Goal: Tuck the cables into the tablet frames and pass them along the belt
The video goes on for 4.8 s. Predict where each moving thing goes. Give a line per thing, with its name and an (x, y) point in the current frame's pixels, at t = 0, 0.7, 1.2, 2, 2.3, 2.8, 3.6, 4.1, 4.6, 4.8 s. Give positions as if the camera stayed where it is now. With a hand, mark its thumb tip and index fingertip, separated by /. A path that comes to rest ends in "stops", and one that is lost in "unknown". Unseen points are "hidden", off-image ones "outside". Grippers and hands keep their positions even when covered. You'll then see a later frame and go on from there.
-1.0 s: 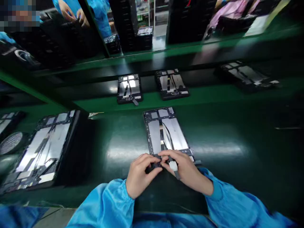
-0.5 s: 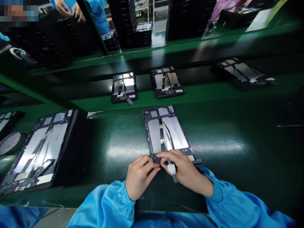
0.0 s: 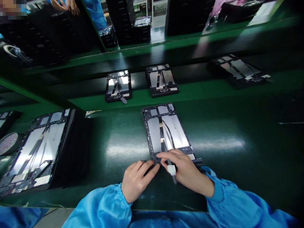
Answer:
black tweezers with white band: (172, 171) (173, 171) (173, 170) (194, 164) (187, 172) (199, 165) (190, 164) (189, 160) (195, 155) (191, 153)
left hand: (151, 170)/(158, 165) (152, 169)/(159, 165) (153, 169)/(160, 164) (152, 168)/(160, 163) (151, 171)/(159, 166) (167, 193)/(175, 187) (169, 190)/(173, 180) (168, 186)/(173, 177) (164, 191)/(168, 182) (164, 179)/(163, 170)
right hand: (166, 161)/(156, 157) (166, 161)/(157, 158) (166, 162)/(158, 157) (180, 160)/(179, 163) (174, 170)/(169, 167) (185, 164)/(183, 165) (178, 164)/(181, 166) (176, 161)/(179, 165) (183, 156)/(186, 160) (178, 155)/(181, 159)

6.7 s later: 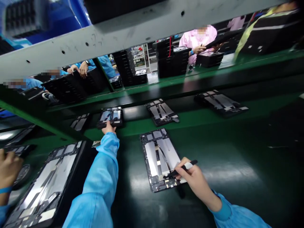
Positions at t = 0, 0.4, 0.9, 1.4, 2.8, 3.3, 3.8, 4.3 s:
black tweezers with white band: (182, 168) (184, 173) (181, 173) (169, 167) (166, 168) (178, 167) (178, 172) (178, 172)
open tablet frame with cables: (111, 117) (114, 141) (41, 182) stops
left hand: (107, 120)/(108, 122) (91, 163)/(95, 155) (10, 225)/(21, 206) unknown
right hand: (175, 166)/(179, 172) (175, 172)/(178, 175) (173, 171)/(177, 174) (158, 173)/(165, 174) (158, 174)/(162, 176) (166, 169)/(171, 173) (168, 173)/(173, 179) (169, 173)/(173, 179)

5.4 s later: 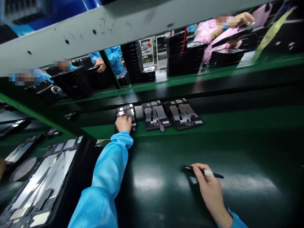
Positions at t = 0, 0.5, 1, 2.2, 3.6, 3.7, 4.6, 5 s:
black tweezers with white band: (203, 172) (202, 169) (204, 189) (185, 215) (200, 217) (203, 215) (201, 216) (193, 215)
open tablet frame with cables: (125, 117) (123, 121) (173, 183) (172, 172) (172, 169) stops
left hand: (134, 118)/(131, 116) (116, 124)/(114, 125) (152, 187)/(150, 171) (167, 209)/(167, 209) (159, 212)/(168, 205) (159, 212)/(168, 206) outside outside
right hand: (194, 166)/(192, 168) (195, 163)/(188, 159) (197, 185)/(191, 169) (173, 205)/(166, 200) (185, 208)/(183, 211) (188, 207)/(187, 210) (187, 216)/(189, 220) (181, 218)/(186, 222)

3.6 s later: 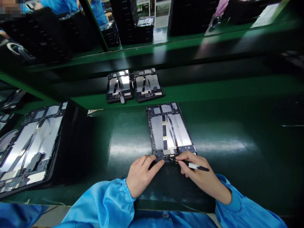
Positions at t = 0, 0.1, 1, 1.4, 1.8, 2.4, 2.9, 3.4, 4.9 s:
black tweezers with white band: (191, 165) (193, 163) (191, 165) (184, 165) (180, 145) (170, 141) (182, 143) (184, 146) (186, 139)
open tablet frame with cables: (169, 131) (169, 131) (170, 132) (170, 132) (168, 132) (168, 132) (168, 131) (169, 132) (154, 75)
open tablet frame with cables: (147, 84) (147, 84) (147, 84) (147, 84) (147, 84) (147, 84) (147, 84) (147, 84) (101, 88)
left hand: (155, 165)/(163, 160) (154, 165)/(163, 160) (166, 186)/(174, 181) (166, 185)/(174, 181) (158, 172)/(162, 168) (155, 168)/(159, 164) (154, 168)/(161, 162) (154, 166)/(162, 161) (97, 94)/(96, 97)
right hand: (178, 161)/(176, 163) (181, 159)/(179, 162) (179, 165)/(180, 168) (174, 168)/(177, 170) (169, 149)/(174, 153) (160, 147)/(164, 148) (170, 144)/(174, 148) (174, 147)/(177, 151) (177, 138)/(177, 140)

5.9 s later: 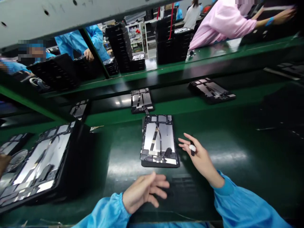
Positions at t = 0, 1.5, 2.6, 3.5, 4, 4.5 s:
black tweezers with white band: (192, 148) (167, 171) (179, 170) (174, 174) (182, 172) (178, 173)
left hand: (157, 171)/(163, 178) (155, 171)/(155, 171) (149, 175)/(156, 169) (148, 176)/(154, 171) (160, 196)/(168, 194) (160, 197)/(169, 195)
right hand: (184, 145)/(183, 134) (159, 167)/(152, 160) (167, 167)/(158, 160) (165, 174)/(160, 172) (171, 175)/(173, 180) (168, 174)/(172, 180)

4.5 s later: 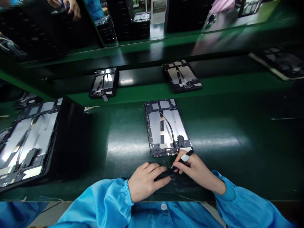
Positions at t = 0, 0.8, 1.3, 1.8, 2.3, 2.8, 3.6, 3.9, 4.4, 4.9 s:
black tweezers with white band: (183, 159) (166, 136) (167, 136) (169, 136) (180, 140) (181, 141) (195, 134) (214, 136) (196, 128) (203, 127)
open tablet frame with cables: (167, 127) (164, 126) (164, 126) (164, 126) (164, 126) (165, 126) (165, 126) (185, 121) (172, 67) (172, 67)
open tablet frame with cables: (181, 76) (181, 76) (181, 76) (181, 76) (181, 76) (181, 76) (181, 76) (181, 76) (139, 74) hidden
left hand: (161, 179)/(171, 178) (151, 161)/(156, 158) (151, 161)/(156, 158) (150, 161)/(158, 156) (150, 160)/(157, 156) (151, 160)/(158, 155) (154, 160)/(157, 153) (172, 145)/(177, 139) (143, 79)/(139, 77) unknown
right hand: (173, 160)/(175, 165) (157, 142)/(161, 143) (157, 141)/(161, 143) (161, 139)/(165, 142) (170, 141)/(172, 146) (171, 142)/(173, 146) (181, 131)/(183, 136) (201, 131)/(198, 136) (189, 125)/(184, 128) (196, 121)/(186, 118)

